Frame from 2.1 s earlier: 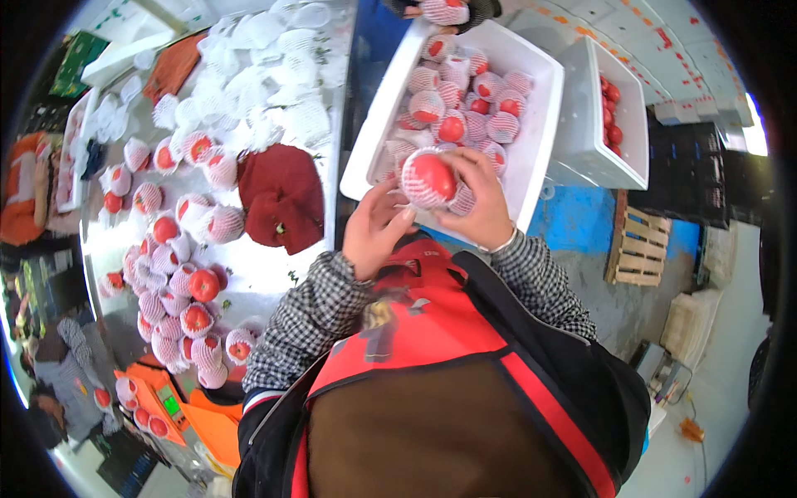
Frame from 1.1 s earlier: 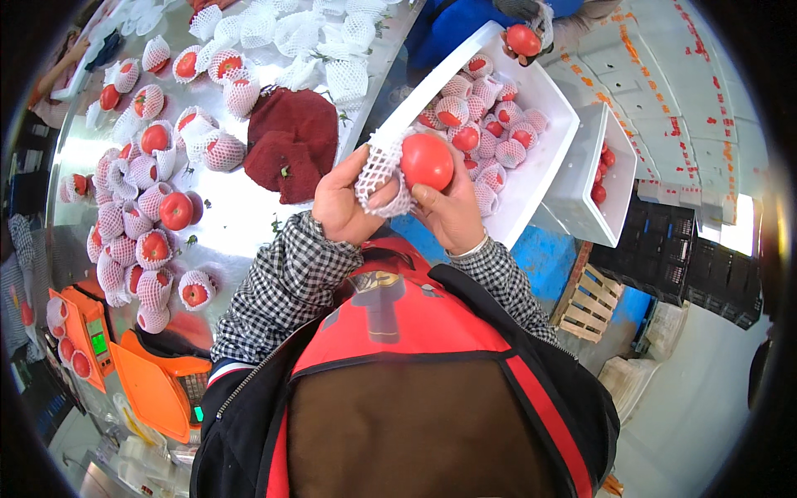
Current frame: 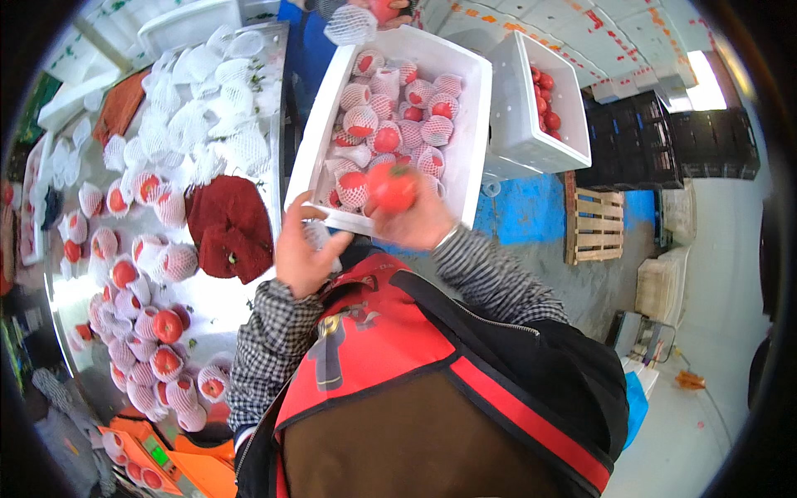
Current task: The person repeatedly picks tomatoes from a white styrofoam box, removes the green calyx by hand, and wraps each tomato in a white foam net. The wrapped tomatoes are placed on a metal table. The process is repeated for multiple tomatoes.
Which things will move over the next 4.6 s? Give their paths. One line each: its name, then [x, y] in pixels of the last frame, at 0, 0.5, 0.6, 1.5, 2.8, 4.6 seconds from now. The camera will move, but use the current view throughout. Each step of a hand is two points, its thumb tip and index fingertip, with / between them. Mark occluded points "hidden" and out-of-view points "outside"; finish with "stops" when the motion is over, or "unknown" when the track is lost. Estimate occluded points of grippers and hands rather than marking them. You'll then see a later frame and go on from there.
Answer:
red tomato: hidden hidden hidden [327, 195] [335, 220] hidden
white foam net: [319, 238] [276, 228] [285, 235] [320, 258] [351, 274] [305, 262]
left hand: [336, 231]/[311, 196] [261, 192]/[259, 191] [276, 201]/[272, 201] [271, 203]/[285, 193] [295, 214]/[336, 199] [280, 239]/[278, 245]
right hand: [419, 157]/[385, 173] [417, 205]/[417, 179] [414, 203]/[415, 177] [319, 236]/[332, 162] [341, 198]/[315, 190] [385, 197]/[386, 168]

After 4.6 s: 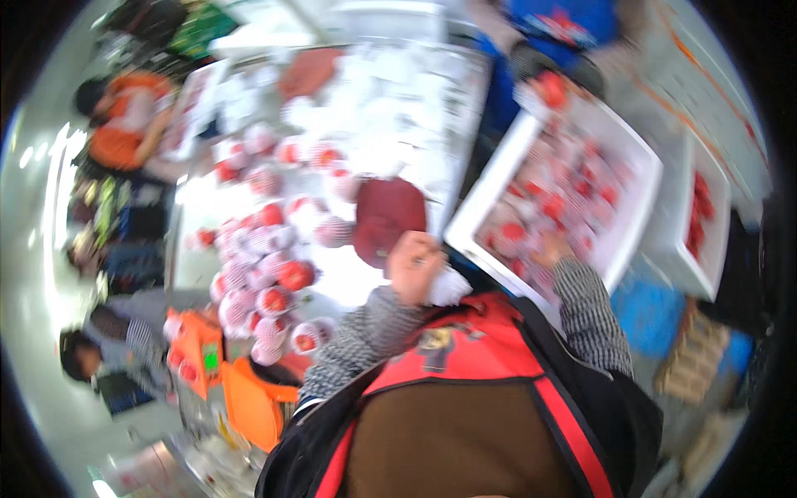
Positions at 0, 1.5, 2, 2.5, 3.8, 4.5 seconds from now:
red tomato: hidden [472, 241] [498, 227] [682, 204] hidden hidden
red tomato: hidden hidden hidden hidden [479, 248] [514, 245]
white foam net: [446, 286] [439, 304] [413, 288] [389, 292] [448, 295] [460, 300]
white foam net: hidden [452, 250] [438, 248] [388, 248] hidden hidden
left hand: [433, 257]/[430, 262] [436, 243]/[456, 247] [392, 230]/[401, 243] [374, 245]/[380, 240] [437, 237]/[453, 235] [474, 296]/[457, 256]
right hand: [533, 256]/[543, 229] [483, 235]/[471, 219] [521, 216]/[476, 216] [681, 208]/[663, 189] [467, 277]/[483, 216] [536, 232]/[520, 218]

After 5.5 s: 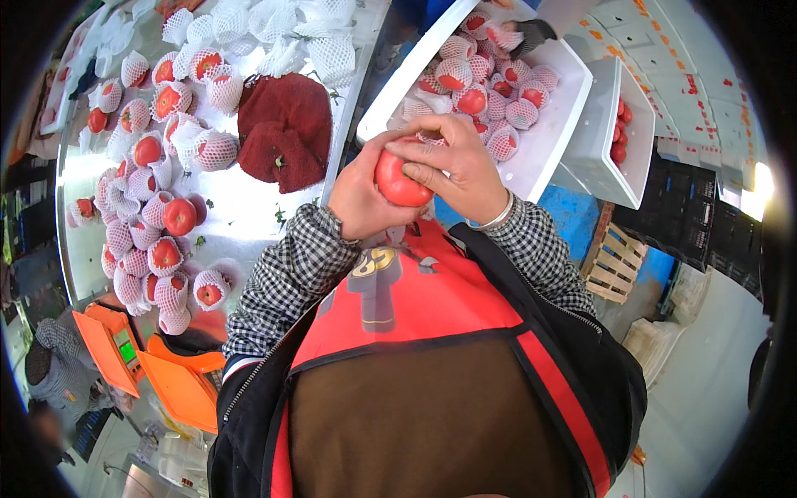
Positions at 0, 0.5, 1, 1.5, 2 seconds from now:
red tomato: [405, 173] [407, 177] [372, 156] [398, 207] [401, 198]
white foam net: hidden hidden [371, 222] [368, 262] hidden
left hand: [425, 209]/[400, 132] [428, 214]/[400, 135] [397, 197]/[355, 118] [413, 259]/[420, 175] [416, 243]/[407, 157]
right hand: [414, 167]/[405, 146] [415, 182]/[423, 169] [427, 170]/[430, 150] [395, 193]/[399, 178] [420, 212]/[415, 195]

